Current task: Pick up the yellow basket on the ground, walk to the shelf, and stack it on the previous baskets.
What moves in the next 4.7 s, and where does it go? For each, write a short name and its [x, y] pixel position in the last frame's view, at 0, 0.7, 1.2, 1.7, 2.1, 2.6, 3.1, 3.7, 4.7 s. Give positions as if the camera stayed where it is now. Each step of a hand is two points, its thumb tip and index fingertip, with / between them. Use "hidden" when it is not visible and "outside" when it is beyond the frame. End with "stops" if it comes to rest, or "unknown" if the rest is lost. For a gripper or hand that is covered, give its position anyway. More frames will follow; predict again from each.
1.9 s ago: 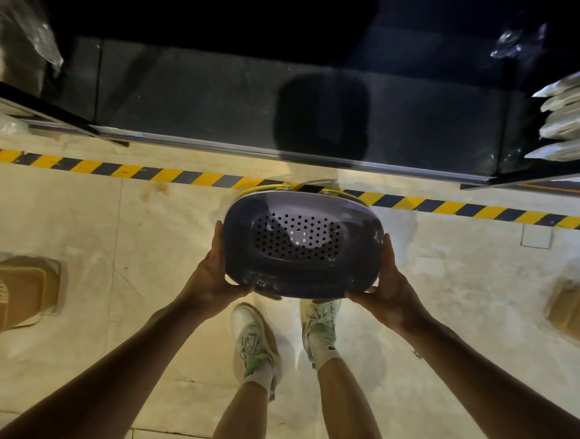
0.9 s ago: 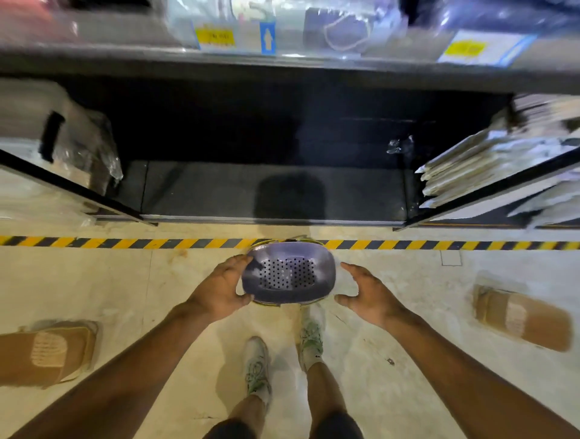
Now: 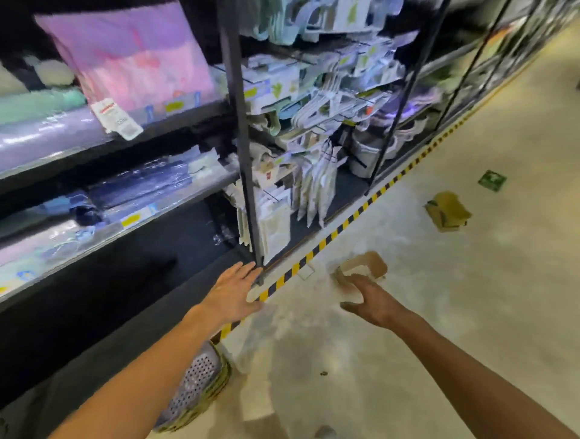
yellow slotted basket: [448, 211] [448, 211] [448, 211] [448, 211] [448, 211] [448, 211] [448, 211] [447, 213] [544, 139]
left hand: [267, 299]/[260, 263] [442, 217]/[445, 191] [487, 169]/[492, 152] [515, 144]/[515, 132] [502, 134]/[500, 125] [476, 133]/[477, 129] [445, 180]/[447, 177] [434, 203]/[441, 194] [533, 120]/[544, 114]
right hand: [341, 305]/[348, 277] [518, 245]/[530, 232] [547, 190]/[562, 184] [568, 168]/[577, 167] [548, 155]/[556, 156] [514, 155]/[527, 161] [467, 200]/[481, 207] [448, 213]/[467, 218] [546, 139]/outside

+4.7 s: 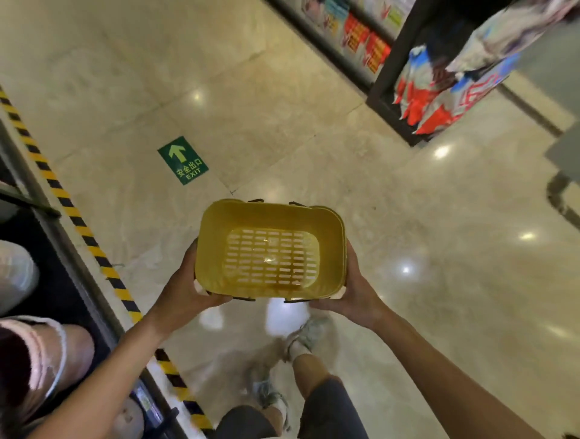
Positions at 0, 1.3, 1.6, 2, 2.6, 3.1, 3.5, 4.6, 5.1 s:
yellow slotted basket: [271, 250] outside outside outside outside outside outside outside outside
left hand: [235, 294]/[206, 232] outside outside outside outside outside unknown
right hand: [313, 303]/[343, 235] outside outside outside outside unknown

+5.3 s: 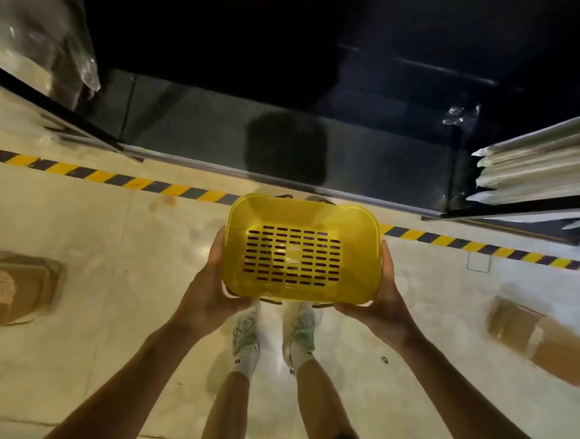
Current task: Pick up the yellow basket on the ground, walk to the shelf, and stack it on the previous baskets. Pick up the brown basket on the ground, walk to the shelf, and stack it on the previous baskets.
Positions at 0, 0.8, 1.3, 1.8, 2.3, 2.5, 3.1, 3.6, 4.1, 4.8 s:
brown slotted basket: [536, 339] [536, 339] [536, 339] [536, 339] [536, 339] [536, 339] [536, 339] [536, 339] [536, 339] outside
left hand: [256, 298]/[242, 233] [245, 294]/[236, 247] [244, 391]/[267, 253] outside outside outside outside outside [551, 391]/[540, 346] outside
right hand: [342, 304]/[371, 241] [338, 305]/[346, 268] outside outside outside outside outside outside outside outside

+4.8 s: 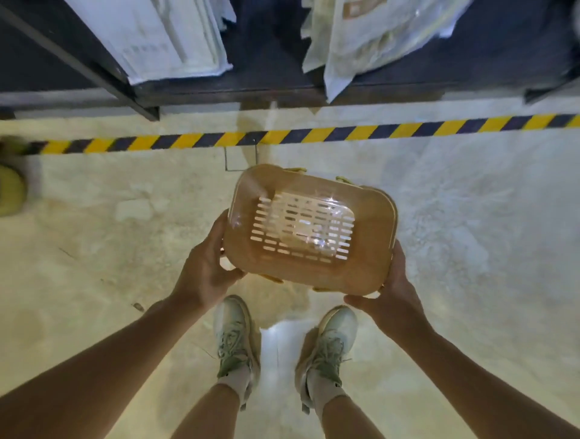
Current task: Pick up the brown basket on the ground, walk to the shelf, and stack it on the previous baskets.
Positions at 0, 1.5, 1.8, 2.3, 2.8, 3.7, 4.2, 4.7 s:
brown slotted basket: [311, 230] hidden hidden hidden hidden outside outside outside

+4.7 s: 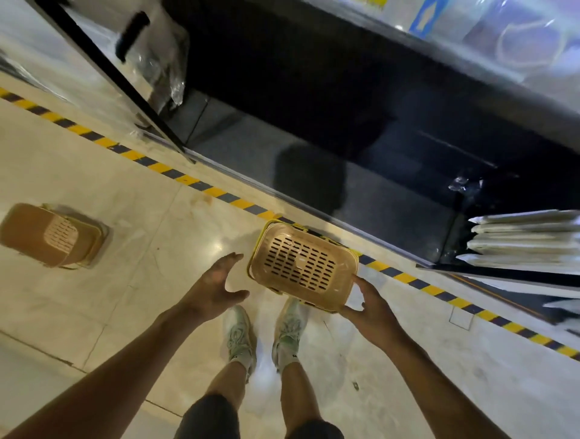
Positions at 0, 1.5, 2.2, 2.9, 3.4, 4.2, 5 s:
brown slotted basket: [53, 236] [53, 236] [53, 236] [53, 236] [54, 239] outside outside
left hand: [245, 295]/[240, 256] outside outside outside outside/[0, 215] outside outside
right hand: [331, 303]/[342, 274] outside outside outside [40, 264]/[67, 236] outside unknown

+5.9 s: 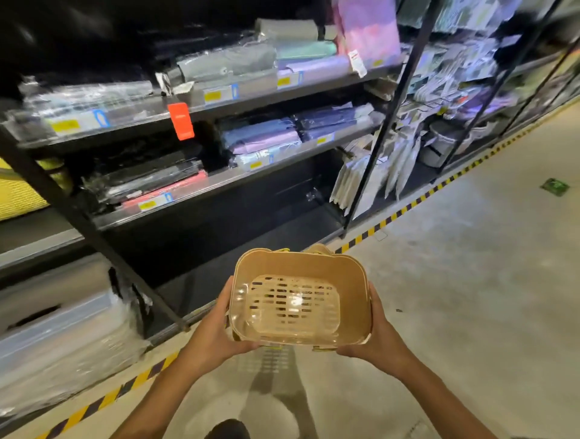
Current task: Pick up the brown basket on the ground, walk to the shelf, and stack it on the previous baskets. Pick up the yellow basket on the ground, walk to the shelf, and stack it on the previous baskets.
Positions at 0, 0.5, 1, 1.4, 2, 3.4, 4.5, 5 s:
brown slotted basket: [300, 299] [314, 234] [303, 218] [309, 234] [312, 257] hidden hidden hidden
left hand: [267, 345]/[239, 272] [301, 254]/[272, 219] [300, 228]/[268, 209] [309, 252]/[283, 237] [315, 275]/[292, 265] outside outside unknown
right hand: [332, 350]/[363, 275] [347, 261]/[347, 210] [339, 229]/[327, 200] [337, 237]/[323, 209] [338, 256]/[319, 238] [149, 362]/[133, 359] outside outside

